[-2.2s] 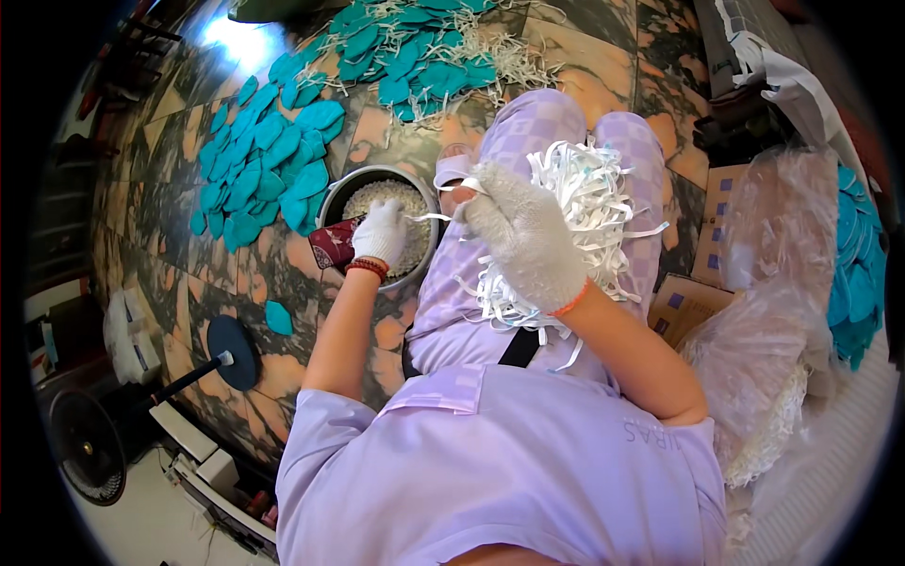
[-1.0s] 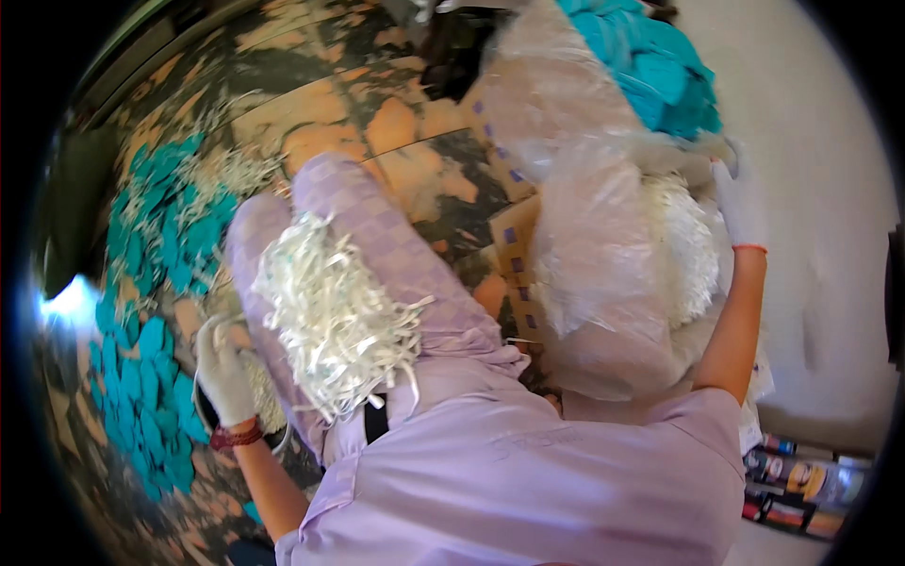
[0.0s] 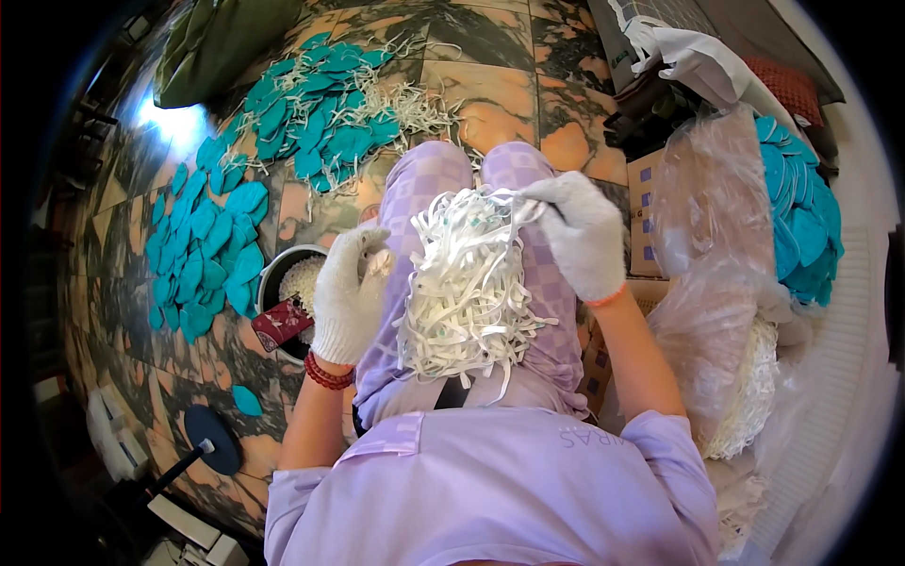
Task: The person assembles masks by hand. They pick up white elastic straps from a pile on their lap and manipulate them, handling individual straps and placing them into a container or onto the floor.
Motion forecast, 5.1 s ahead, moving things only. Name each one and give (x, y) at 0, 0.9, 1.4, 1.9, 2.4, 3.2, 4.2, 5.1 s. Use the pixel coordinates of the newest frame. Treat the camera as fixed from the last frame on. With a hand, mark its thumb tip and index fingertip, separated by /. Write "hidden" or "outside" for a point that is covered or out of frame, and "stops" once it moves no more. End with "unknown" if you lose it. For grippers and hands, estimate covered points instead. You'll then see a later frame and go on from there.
bunch of white elastic straps: (515, 202) (521, 261) (524, 239) (535, 297) (592, 310) (526, 312) (537, 336) (578, 323)
left hand: (384, 260)/(381, 234) (488, 280)/(495, 304) (515, 281)/(531, 291) (500, 324)/(508, 345) (497, 374)/(485, 409) (482, 314)/(514, 315) (504, 338)/(517, 347) (509, 350)/(512, 369)
right hand: (539, 209)/(528, 194) (559, 241)/(552, 242) (601, 279)/(616, 192) (560, 277)/(540, 281) (712, 185)/(711, 213) (619, 189)/(620, 249) (537, 345)/(533, 268) (635, 264)/(625, 299)

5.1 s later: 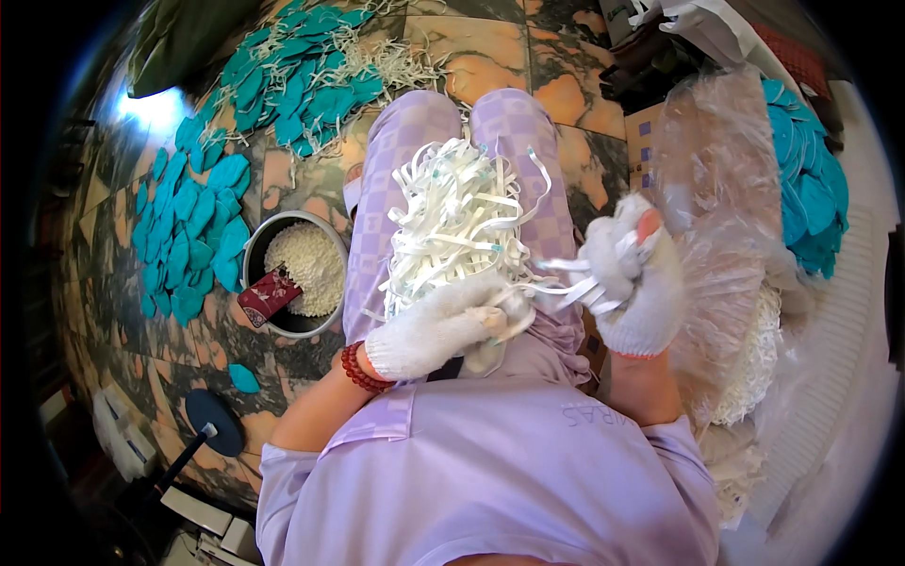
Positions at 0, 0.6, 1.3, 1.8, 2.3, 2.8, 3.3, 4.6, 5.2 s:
bunch of white elastic straps: (580, 283) (527, 219) (573, 245) (661, 243) (726, 222) (711, 200) (529, 186) (719, 205) (690, 222)
left hand: (504, 312)/(508, 333) (469, 282)/(473, 308) (535, 284)/(548, 257) (502, 342)/(495, 333) (447, 319)/(440, 326) (404, 247)/(418, 272) (418, 237)/(451, 249) (489, 341)/(478, 350) (458, 315)/(446, 344)
right hand: (643, 218)/(631, 256) (536, 225)/(523, 183) (570, 245)/(563, 230) (748, 194)/(725, 202) (797, 192)/(789, 167) (786, 199)/(780, 177) (523, 198)/(506, 175) (776, 175)/(775, 164) (792, 168)/(780, 146)

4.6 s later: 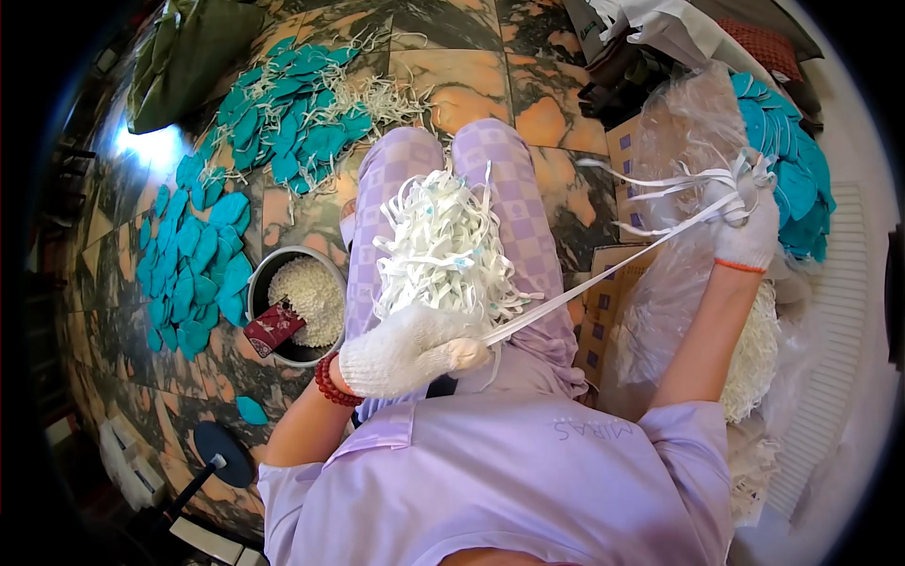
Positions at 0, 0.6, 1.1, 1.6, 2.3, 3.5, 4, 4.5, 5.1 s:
bunch of white elastic straps: (690, 205) (663, 225) (693, 228) (820, 230) hidden hidden hidden hidden hidden
bunch of white elastic straps: hidden hidden hidden hidden hidden (508, 188) (555, 215) (507, 262) (506, 308)
left hand: (479, 355)/(471, 365) (450, 333)/(441, 362) (418, 276)/(455, 285) (354, 281)/(364, 294) (278, 294)/(278, 291) (437, 220)/(414, 161) (499, 271)/(495, 307) (505, 302)/(510, 319) (513, 365)/(508, 371)
right hand: (750, 169)/(748, 158) (765, 158)/(752, 139) (860, 217)/(857, 210) unknown

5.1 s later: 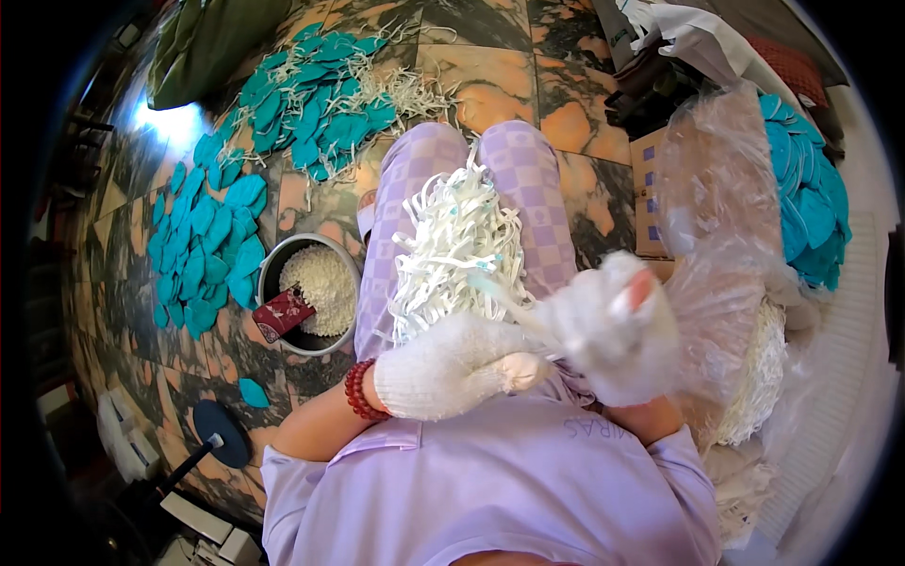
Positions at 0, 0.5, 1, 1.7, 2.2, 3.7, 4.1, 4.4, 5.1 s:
bunch of white elastic straps: (526, 317) (654, 288) (545, 224) (584, 266) (618, 259) (607, 261) (605, 264) (550, 303) (740, 349)
left hand: (526, 374)/(520, 379) (499, 326)/(499, 361) (486, 316)/(481, 352) (565, 283)/(564, 262) (533, 278)/(518, 306) (488, 360)/(481, 371) (470, 354)/(465, 380) (489, 316)/(505, 336) (552, 321)/(527, 306)
right hand: (656, 281)/(633, 309) (828, 244)/(808, 276) (529, 223)/(527, 196) (594, 261)/(593, 251) (674, 240)/(667, 225) (688, 194)/(684, 220) (704, 191)/(692, 224) (643, 198)/(616, 256) (849, 352)/(837, 326)

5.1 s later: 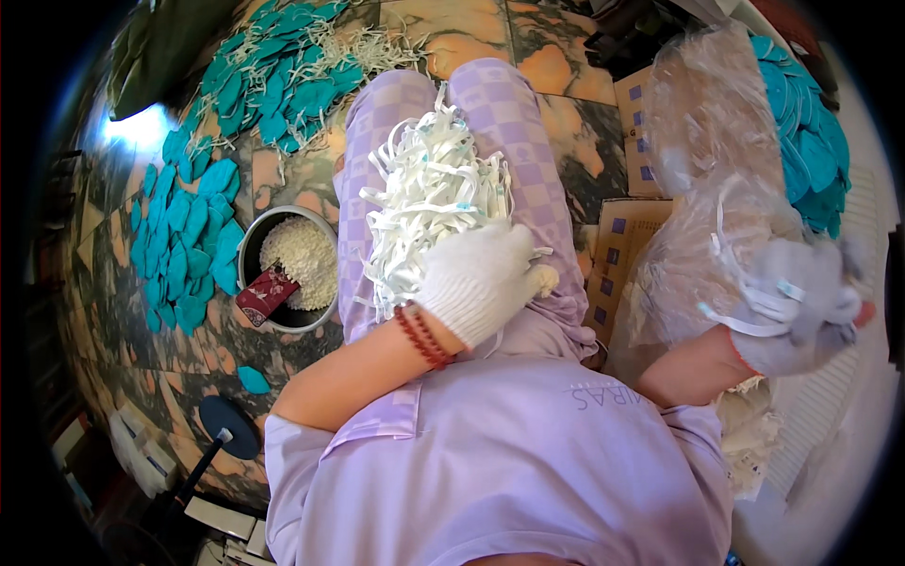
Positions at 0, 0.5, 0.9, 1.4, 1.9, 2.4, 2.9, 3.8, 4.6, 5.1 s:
bunch of white elastic straps: (756, 294) (653, 268) (558, 256) (519, 261) (554, 266) (653, 200) (664, 233) (648, 253) (761, 264) hidden
left hand: (545, 268)/(517, 254) (526, 253)/(506, 249) (483, 258)/(476, 262) (454, 257)/(455, 273) (418, 236)/(421, 271) (427, 288)/(424, 317) (374, 247)/(395, 254) (612, 247)/(600, 237) (487, 309)/(481, 311) (343, 218)/(357, 243)
right hand: (871, 307)/(858, 276) (761, 221)/(735, 219) (540, 261)/(521, 211) (490, 273)/(481, 262) (518, 285)/(529, 279) (752, 162)/(739, 169) (772, 194)/(759, 204) (682, 247)/(687, 219) (853, 283)/(845, 270) (836, 283)/(834, 281)

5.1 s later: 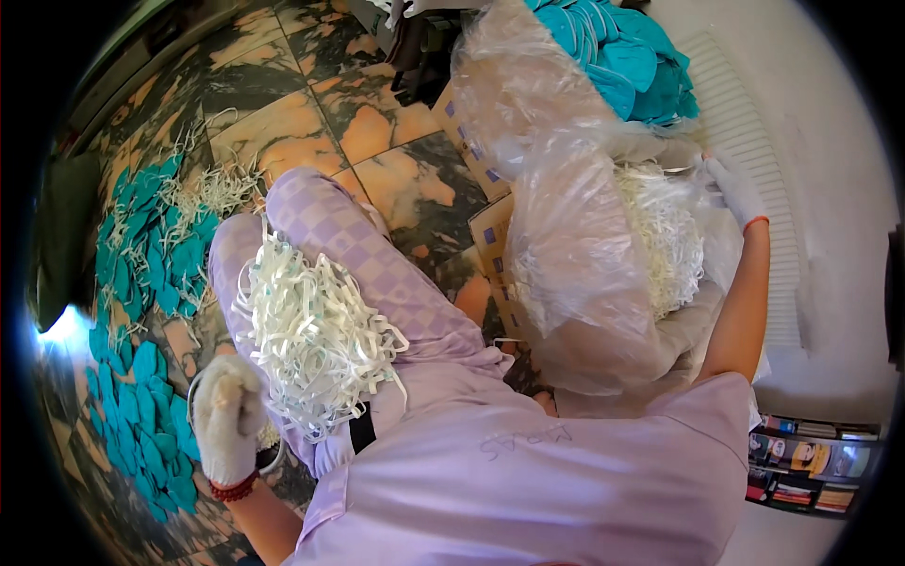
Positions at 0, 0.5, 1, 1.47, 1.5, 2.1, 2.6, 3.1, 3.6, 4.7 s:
bunch of white elastic straps: hidden hidden hidden (291, 267) (288, 270) (324, 266) (342, 339) (420, 292) (447, 185) (368, 218)
left hand: (225, 376)/(247, 387) (203, 420)/(209, 416) (239, 427)/(226, 417) (238, 363)/(201, 334) (248, 352)/(204, 317) (303, 339)/(332, 358) (332, 353)/(348, 371) (366, 413)/(379, 435) (302, 394)/(323, 400) (333, 321)/(335, 324)
right hand: (709, 151)/(707, 150) (560, 152)/(555, 143) (309, 246)/(274, 236) (309, 245)/(297, 239) (308, 250)/(296, 245) (373, 195)/(364, 189) (362, 347)/(341, 325) (517, 91)/(524, 123) (468, 112)/(453, 97) (390, 133)/(393, 175)

